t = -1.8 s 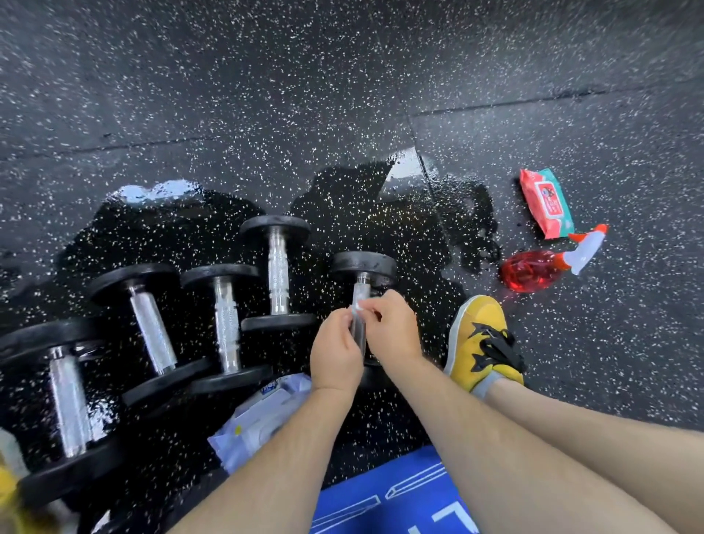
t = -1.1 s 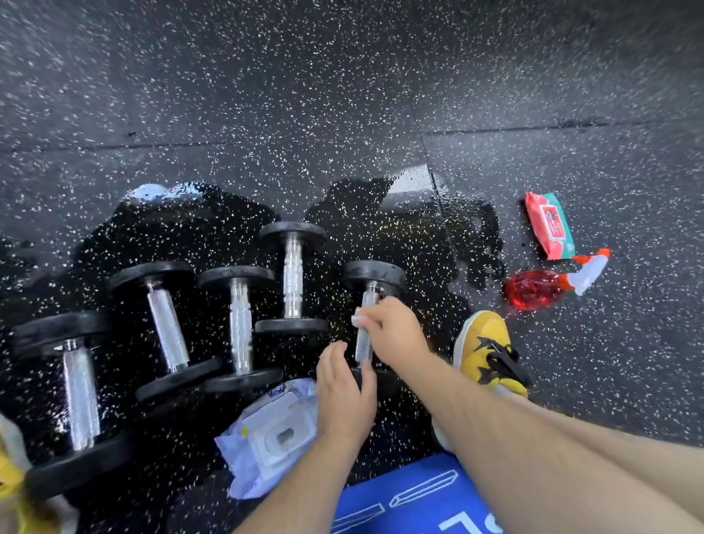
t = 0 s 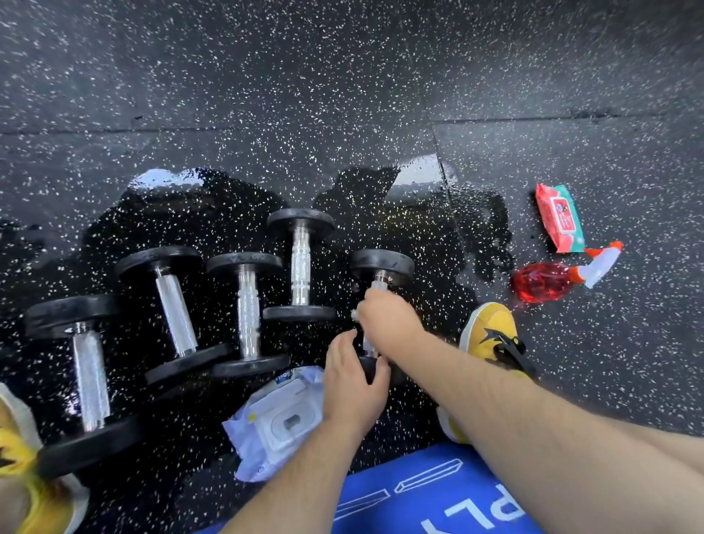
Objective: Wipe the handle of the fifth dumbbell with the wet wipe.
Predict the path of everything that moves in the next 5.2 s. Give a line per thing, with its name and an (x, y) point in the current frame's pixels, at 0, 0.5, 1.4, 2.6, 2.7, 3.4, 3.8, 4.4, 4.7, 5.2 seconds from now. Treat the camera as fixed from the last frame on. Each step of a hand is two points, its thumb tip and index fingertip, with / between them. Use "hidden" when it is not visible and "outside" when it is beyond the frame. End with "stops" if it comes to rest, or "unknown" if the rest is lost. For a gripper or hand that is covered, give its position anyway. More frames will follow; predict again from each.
white wet wipe: (355, 315) (371, 306) (370, 312) (363, 334) (364, 325) (385, 285) (371, 322) (401, 312) (390, 303) (378, 303)
left hand: (380, 359)/(354, 332) (384, 366)/(353, 333) (394, 371)/(336, 325) (397, 373)/(339, 332) (398, 373)/(340, 332) (398, 371)/(343, 332) (400, 373)/(343, 332) (376, 313)/(362, 302) (386, 311)/(387, 319) (376, 321)/(372, 320)
right hand: (366, 312)/(365, 317) (382, 305)/(376, 310) (380, 315)/(376, 319) (375, 329)/(369, 332) (379, 325)/(375, 330) (384, 295)/(384, 284) (377, 328)/(376, 330) (401, 323)/(402, 316) (393, 315)/(395, 306) (379, 314)/(377, 306)

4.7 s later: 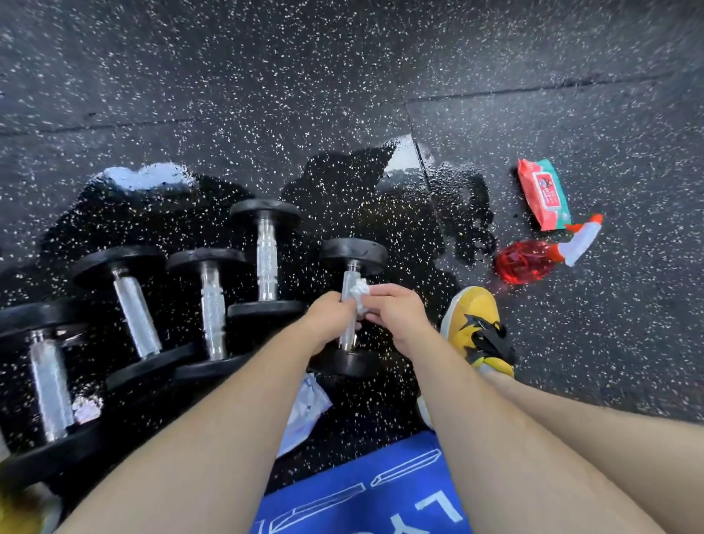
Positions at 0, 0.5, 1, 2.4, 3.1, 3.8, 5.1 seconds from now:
white wet wipe: (360, 293) (348, 293) (356, 274) (355, 268) (348, 264) (356, 271) (338, 280)
left hand: (358, 301)/(361, 309) (347, 312)/(344, 311) (375, 315)/(371, 310) (354, 319)/(352, 330) (340, 264)/(346, 273) (345, 264)/(346, 280) (337, 278)/(341, 298)
right hand: (365, 305)/(365, 296) (349, 305)/(348, 296) (370, 278)/(358, 271) (365, 270)/(361, 275) (349, 266)/(351, 265) (352, 283)/(350, 279) (352, 285)/(351, 290)

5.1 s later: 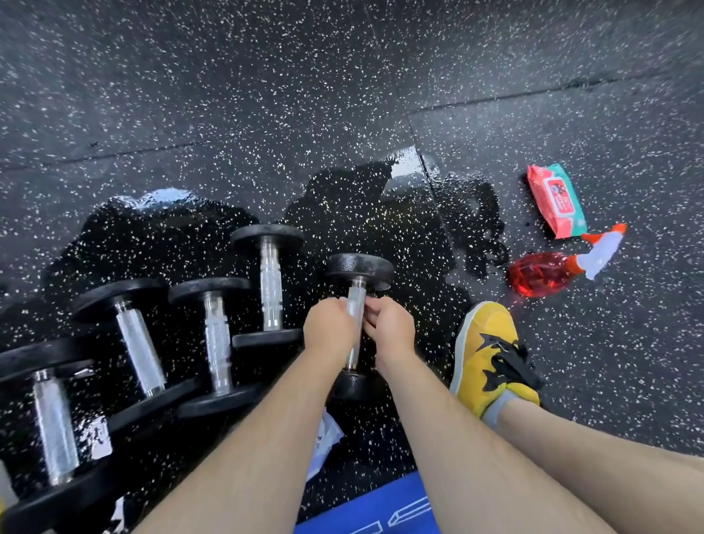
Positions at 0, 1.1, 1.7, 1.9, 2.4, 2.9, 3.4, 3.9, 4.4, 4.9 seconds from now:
white wet wipe: (345, 303) (348, 294) (346, 311) (353, 288) (354, 297) (355, 307) (356, 316) (344, 341) (340, 330) (345, 363)
left hand: (344, 301)/(349, 322) (335, 294)/(339, 312) (340, 322)/(346, 331) (348, 290)/(345, 310) (352, 335)/(365, 350) (335, 345)/(347, 311) (336, 343)/(346, 316) (329, 350)/(340, 319) (375, 383)/(329, 348) (375, 383)/(326, 347)
right hand: (360, 308)/(359, 313) (358, 308)/(349, 307) (364, 309)/(355, 309) (364, 310)/(352, 306) (358, 317)/(356, 304) (355, 318)/(353, 313) (365, 313)/(361, 316) (351, 338)/(352, 344) (351, 328)/(342, 329) (358, 362)/(366, 374)

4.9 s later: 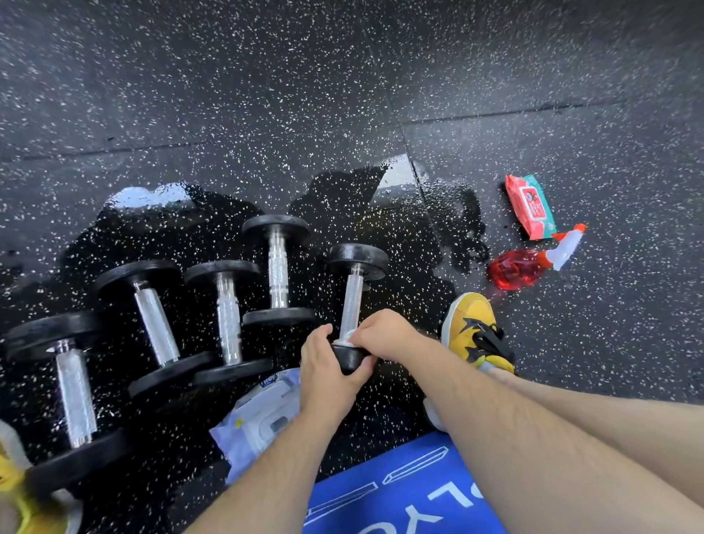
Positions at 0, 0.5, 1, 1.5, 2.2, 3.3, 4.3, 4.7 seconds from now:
small black dumbbell with chrome handle: (351, 307) (351, 308) (350, 304) (357, 308) (365, 314) (360, 314) (350, 311) (352, 311)
white wet wipe: (345, 340) (347, 342) (340, 333) (348, 334) (359, 337) (363, 283) (349, 302) (357, 304)
left hand: (372, 357)/(328, 326) (374, 357)/(329, 329) (347, 331)/(341, 348) (336, 334)/(334, 343) (341, 343)/(350, 349) (349, 284)/(358, 298) (353, 316)/(348, 304) (345, 316)/(348, 306)
right hand: (357, 339)/(364, 350) (361, 330)/(362, 341) (363, 323)/(353, 322) (350, 306)/(354, 313) (355, 314)/(358, 317) (367, 295)/(352, 305) (356, 314)/(352, 319) (364, 318)/(365, 313)

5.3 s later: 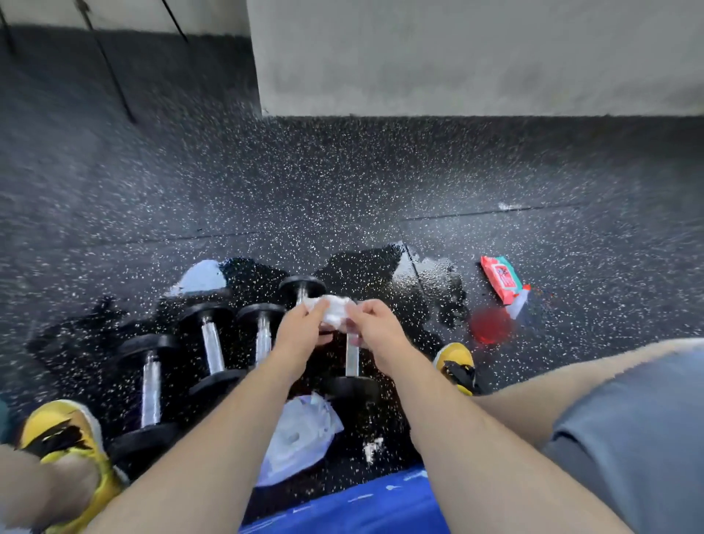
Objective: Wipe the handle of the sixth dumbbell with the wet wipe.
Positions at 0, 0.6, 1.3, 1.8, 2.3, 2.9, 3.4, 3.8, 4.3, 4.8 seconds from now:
white wet wipe: (332, 312) (307, 353) (300, 357) (301, 348) (302, 348) (307, 345) (327, 359) (353, 338) (353, 327) (361, 324)
left hand: (324, 300)/(330, 306) (300, 356)/(304, 349) (297, 347)/(296, 344) (285, 314)/(296, 325) (296, 332)/(293, 314) (286, 326)/(287, 334) (312, 354)/(319, 345) (340, 341)/(351, 339) (346, 331)/(354, 339) (352, 327)/(355, 324)
right hand: (346, 305)/(354, 313) (326, 359)/(328, 325) (316, 353)/(314, 341) (307, 333)/(313, 341) (308, 348)/(311, 325) (332, 333)/(335, 334) (349, 358)/(334, 353) (369, 341)/(361, 333) (361, 327)/(357, 331) (355, 322)/(353, 331)

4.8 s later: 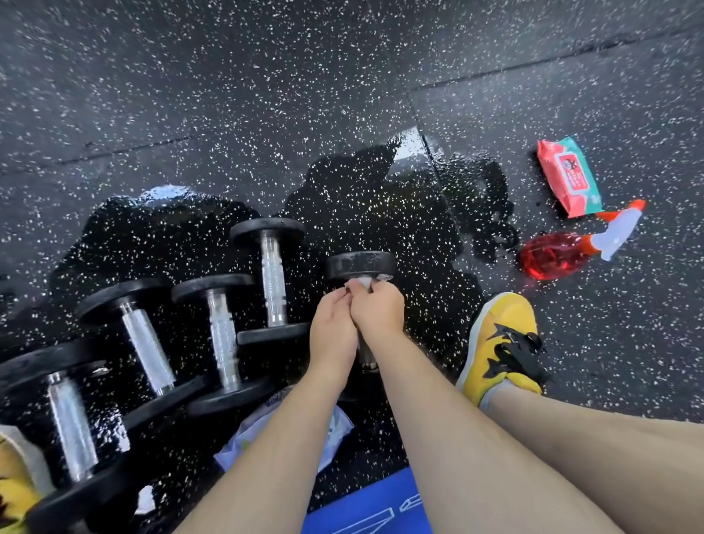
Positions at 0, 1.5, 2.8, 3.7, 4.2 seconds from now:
small black dumbbell with chrome handle: (364, 319) (349, 325) (349, 323) stops
white wet wipe: (364, 284) (349, 298) (347, 291) (349, 316) (353, 308)
left hand: (351, 296)/(356, 285) (338, 282)/(350, 293) (356, 289)/(343, 300) (361, 333)/(334, 312) (333, 335)/(335, 326)
right hand: (355, 280)/(354, 292) (372, 312)/(358, 308) (377, 303)/(362, 303) (367, 316)/(366, 323) (354, 316)/(353, 332)

